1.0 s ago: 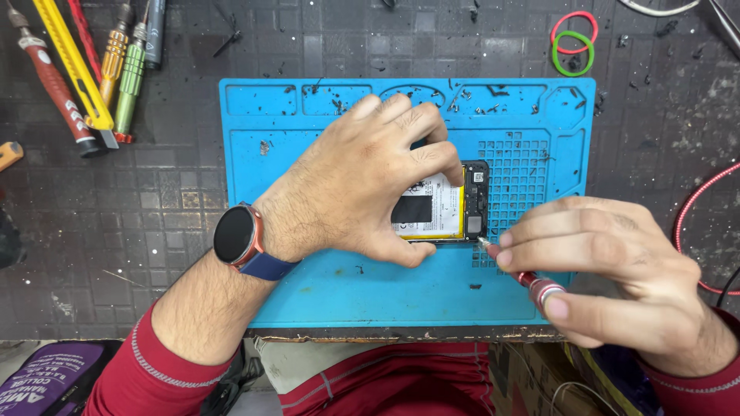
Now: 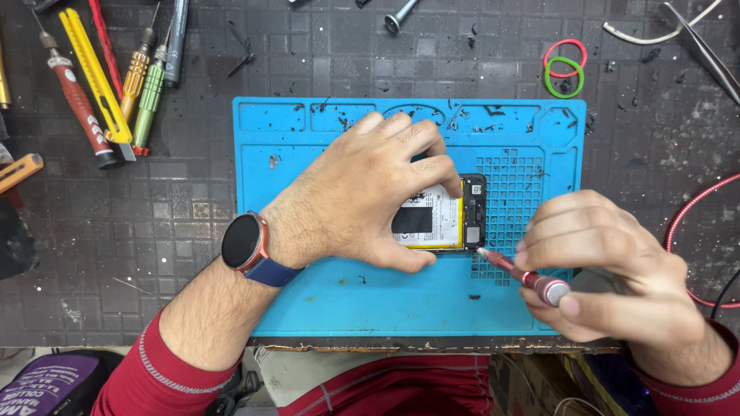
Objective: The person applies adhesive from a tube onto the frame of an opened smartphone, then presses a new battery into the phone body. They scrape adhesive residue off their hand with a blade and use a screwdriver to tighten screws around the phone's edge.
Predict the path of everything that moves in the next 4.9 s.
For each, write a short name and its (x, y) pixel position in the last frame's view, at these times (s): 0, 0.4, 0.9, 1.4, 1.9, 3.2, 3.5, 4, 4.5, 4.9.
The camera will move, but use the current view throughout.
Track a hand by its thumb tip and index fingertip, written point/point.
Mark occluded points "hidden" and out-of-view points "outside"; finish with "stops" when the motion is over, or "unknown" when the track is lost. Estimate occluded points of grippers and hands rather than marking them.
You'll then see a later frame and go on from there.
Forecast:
right hand: (518, 279)/(560, 290) (513, 281)/(558, 285) (521, 292)/(558, 283) (522, 272)/(570, 280) (517, 276)/(562, 280) (520, 275)/(577, 285) (535, 273)/(579, 279) (526, 272)/(568, 279) (524, 266)/(570, 270) (526, 270)/(586, 265)

